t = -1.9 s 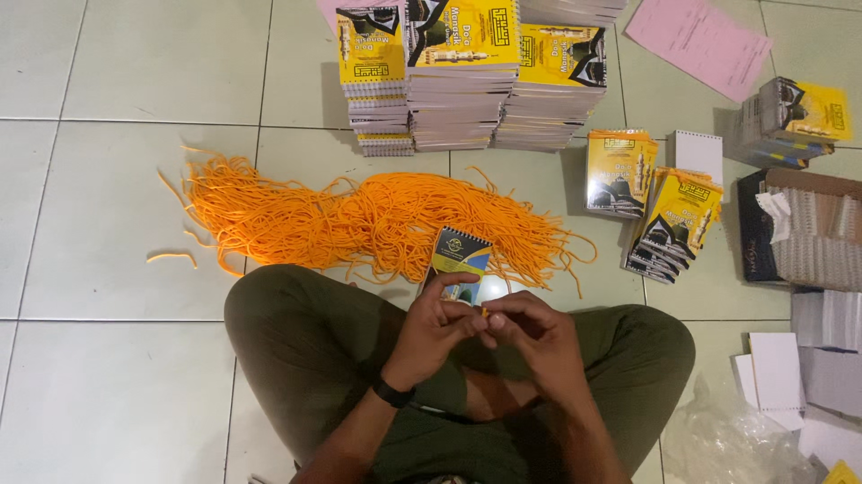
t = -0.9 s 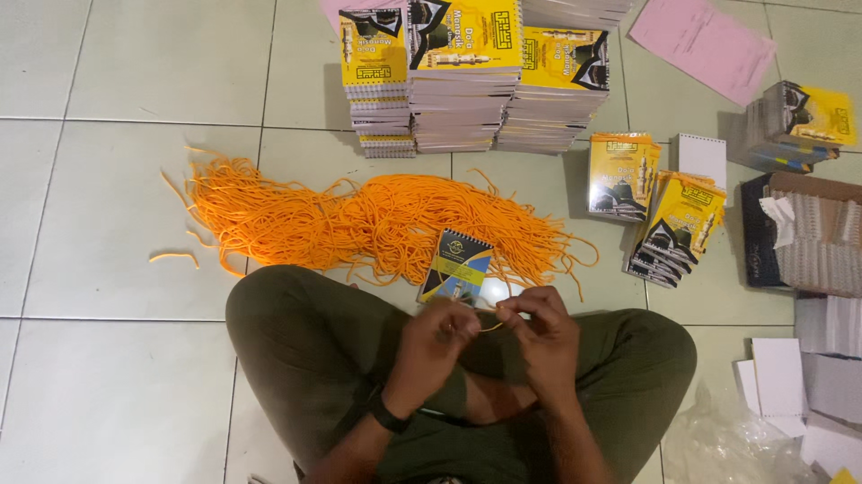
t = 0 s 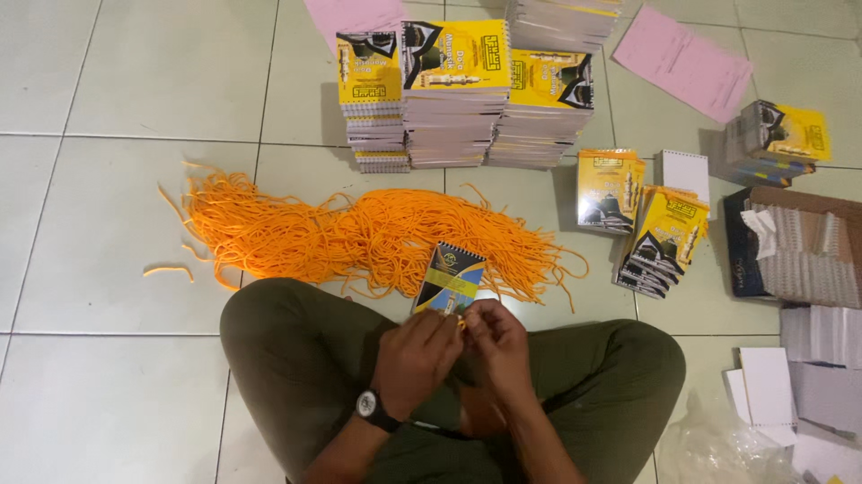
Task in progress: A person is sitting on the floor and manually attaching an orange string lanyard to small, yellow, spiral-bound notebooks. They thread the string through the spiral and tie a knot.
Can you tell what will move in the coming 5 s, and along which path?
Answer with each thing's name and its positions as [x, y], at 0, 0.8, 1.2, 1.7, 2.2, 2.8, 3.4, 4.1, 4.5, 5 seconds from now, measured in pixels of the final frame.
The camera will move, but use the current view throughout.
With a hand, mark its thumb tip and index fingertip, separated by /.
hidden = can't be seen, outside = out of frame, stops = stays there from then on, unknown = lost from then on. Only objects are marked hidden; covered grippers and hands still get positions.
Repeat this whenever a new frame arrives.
yellow spiral-bound notebook: [450, 280] [450, 280] [450, 280] [450, 280] [450, 280] [450, 280] [467, 291] [468, 479] outside [442, 329]
orange string lanyard: [459, 320] [459, 317] [459, 310] [462, 321] [469, 324] [457, 314] [497, 323] [549, 335] [546, 342] [574, 291]
left hand: [459, 326]/[454, 328] [451, 324]/[451, 318] [455, 310]/[451, 309] [453, 318]/[448, 318] [450, 322]/[456, 306] [435, 302]/[441, 325] [471, 266]/[466, 248] [532, 459]/[532, 469] [544, 466]/[539, 469] [430, 277]/[438, 294]
right hand: [468, 316]/[468, 318] [462, 318]/[458, 321] [465, 318]/[458, 309] [458, 312]/[456, 301] [458, 310]/[456, 313] [479, 306]/[479, 324] unknown

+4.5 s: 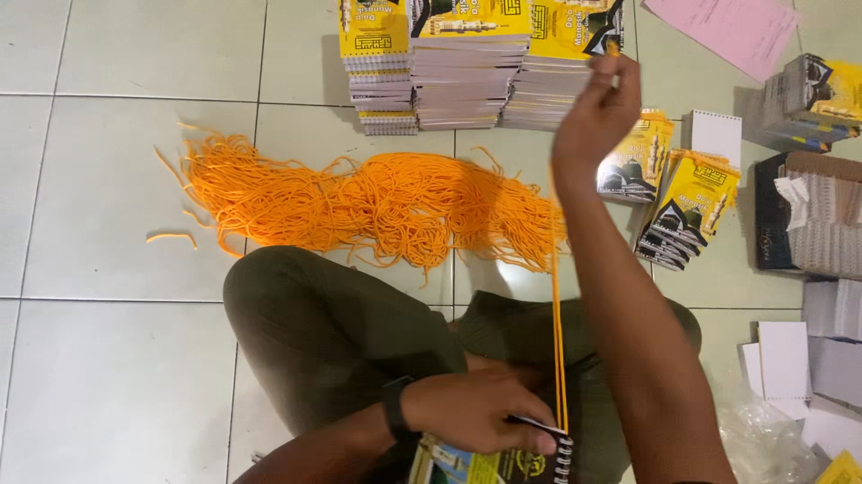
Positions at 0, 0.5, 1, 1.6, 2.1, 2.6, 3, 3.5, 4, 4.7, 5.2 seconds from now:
yellow spiral-bound notebook: [488, 460] [449, 300] [485, 349] [462, 343] [494, 341] [471, 347] [435, 344] [453, 340] [461, 345] [446, 347] [392, 360]
orange string lanyard: [558, 316] [590, 263] [545, 348] [495, 294] [515, 297] [473, 316] [423, 309] [457, 305] [467, 318] [450, 309] [376, 314]
left hand: [552, 443]/[546, 444] [437, 246]/[445, 264] [470, 288]/[478, 295] [465, 277]/[469, 296] [467, 296]/[450, 317] [461, 298]/[456, 283] [435, 313]/[429, 294] [442, 315]/[452, 311] [445, 323]/[459, 318] [435, 320]/[445, 319] [382, 315]/[386, 311]
right hand: [612, 57]/[595, 59] [835, 310]/[818, 262] [589, 241]/[593, 256] [514, 301]/[497, 305] [539, 282]/[526, 288] [491, 287]/[472, 277] [444, 294]/[449, 286] [468, 305]/[472, 298] [481, 314]/[484, 318] [465, 320]/[459, 311] [403, 316]/[396, 303]

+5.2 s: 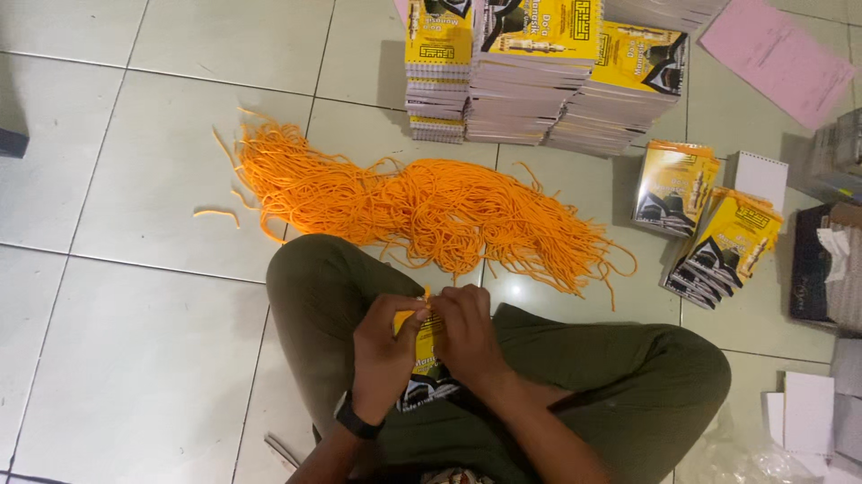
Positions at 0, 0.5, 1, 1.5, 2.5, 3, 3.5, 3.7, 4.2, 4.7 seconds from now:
yellow spiral-bound notebook: [426, 355] [462, 348] [470, 344] [574, 275] [722, 201] stops
orange string lanyard: [422, 307] [466, 302] [478, 291] [585, 222] [750, 168] stops
yellow spiral-bound notebook: [541, 24] [541, 24] [541, 24] [541, 24] [541, 24] [541, 24] [541, 24] [541, 24] [558, 59] [531, 352]
orange string lanyard: hidden hidden hidden hidden hidden hidden [670, 356] [676, 352] [665, 332] [623, 319]
left hand: [420, 310]/[424, 307] [459, 302]/[468, 298] [466, 290]/[471, 289] [511, 263]/[496, 217] [530, 248]/[541, 221] [474, 249]/[488, 251] [508, 213]/[545, 189] [533, 79]/[609, 25] [515, 83]/[535, 51] [518, 312]/[535, 307]
right hand: [437, 315]/[432, 301] [486, 306]/[478, 291] [491, 290]/[511, 272] [598, 267]/[598, 274] [566, 249]/[558, 243] unknown

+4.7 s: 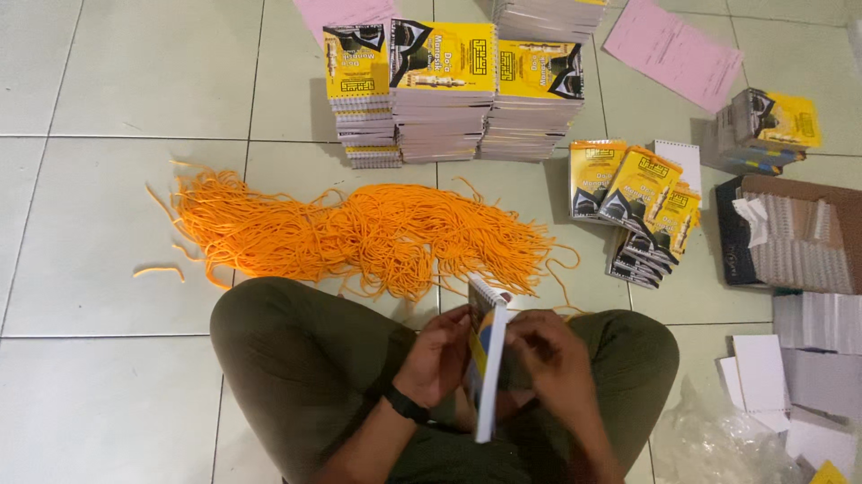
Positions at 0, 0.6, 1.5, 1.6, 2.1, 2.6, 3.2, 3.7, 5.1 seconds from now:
yellow spiral-bound notebook: [485, 356] [477, 351] [470, 350] [473, 353] [476, 360] [464, 373] [464, 271] [449, 272] [449, 272]
orange string lanyard: [566, 309] [552, 315] [525, 333] [524, 336] [520, 322] [473, 323] [319, 225] [364, 237] [461, 302]
left hand: [470, 319]/[486, 312] [441, 319]/[441, 297] [434, 318]/[443, 293] [439, 320]/[452, 300] [444, 330]/[453, 306] [445, 319]/[460, 304] [129, 203]/[138, 203] [51, 229]/[62, 230] [449, 283]/[456, 288]
right hand: [511, 334]/[509, 334] [563, 330]/[568, 321] [537, 350]/[537, 345] [533, 351]/[530, 335] [488, 361]/[528, 290] [502, 351]/[502, 303] [487, 256]/[486, 239] [578, 265]/[562, 246] [491, 336]/[488, 346]

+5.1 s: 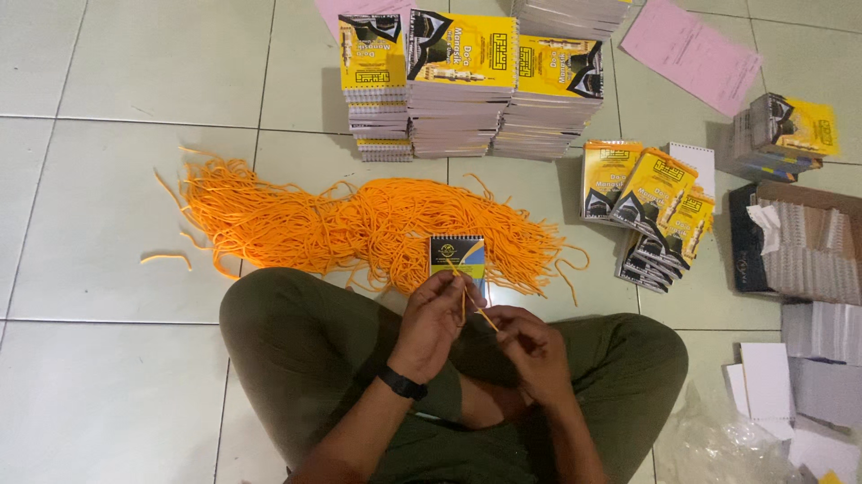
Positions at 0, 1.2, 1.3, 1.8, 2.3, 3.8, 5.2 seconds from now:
orange string lanyard: [471, 301] [487, 320] [488, 309] [486, 331] [487, 316] [481, 313] [478, 317]
left hand: [460, 281]/[467, 287] [487, 327]/[485, 320] [481, 318]/[484, 316] [489, 322]/[485, 336] [483, 318]/[489, 314] [480, 319]/[472, 320] [466, 297]/[465, 303]
right hand: [500, 336]/[497, 346] [492, 328]/[492, 326] [504, 313]/[503, 314] [506, 344]/[501, 345] [505, 315]/[499, 318] [493, 318]/[485, 318] [489, 322]/[480, 318]

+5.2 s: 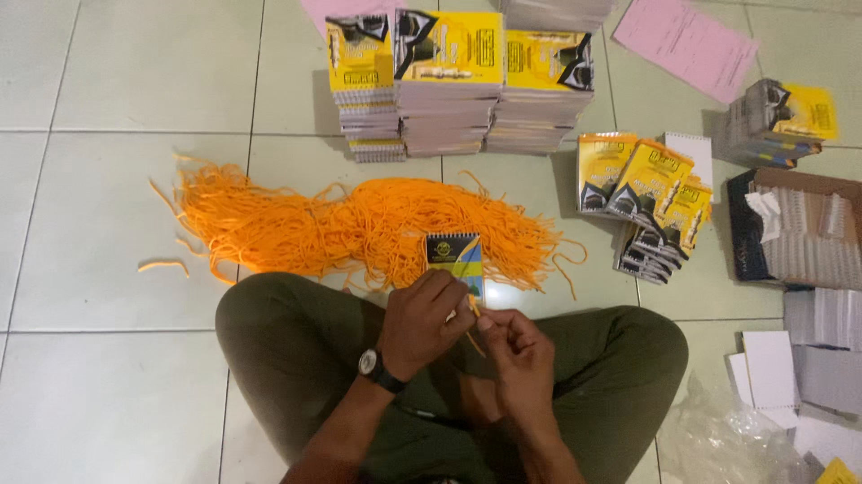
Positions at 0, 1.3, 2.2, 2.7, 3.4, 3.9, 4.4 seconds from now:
yellow spiral-bound notebook: [455, 268] [455, 268] [455, 268] [464, 277] [478, 457] [476, 475] [426, 320]
orange string lanyard: [474, 315] [476, 318] [474, 341] [589, 309] [540, 337] [520, 339] [592, 262]
left hand: [461, 295]/[460, 300] [472, 333]/[484, 314] [476, 366]/[476, 377] [467, 264]/[428, 234] [508, 415]/[516, 426] [538, 438]/[500, 436] [411, 270]/[418, 284]
right hand: [485, 319]/[476, 315] [484, 322]/[487, 300] [479, 320]/[487, 317] [710, 350]/[731, 258] [593, 212]/[601, 204] [552, 98]/[563, 92] [855, 275]/[840, 246]

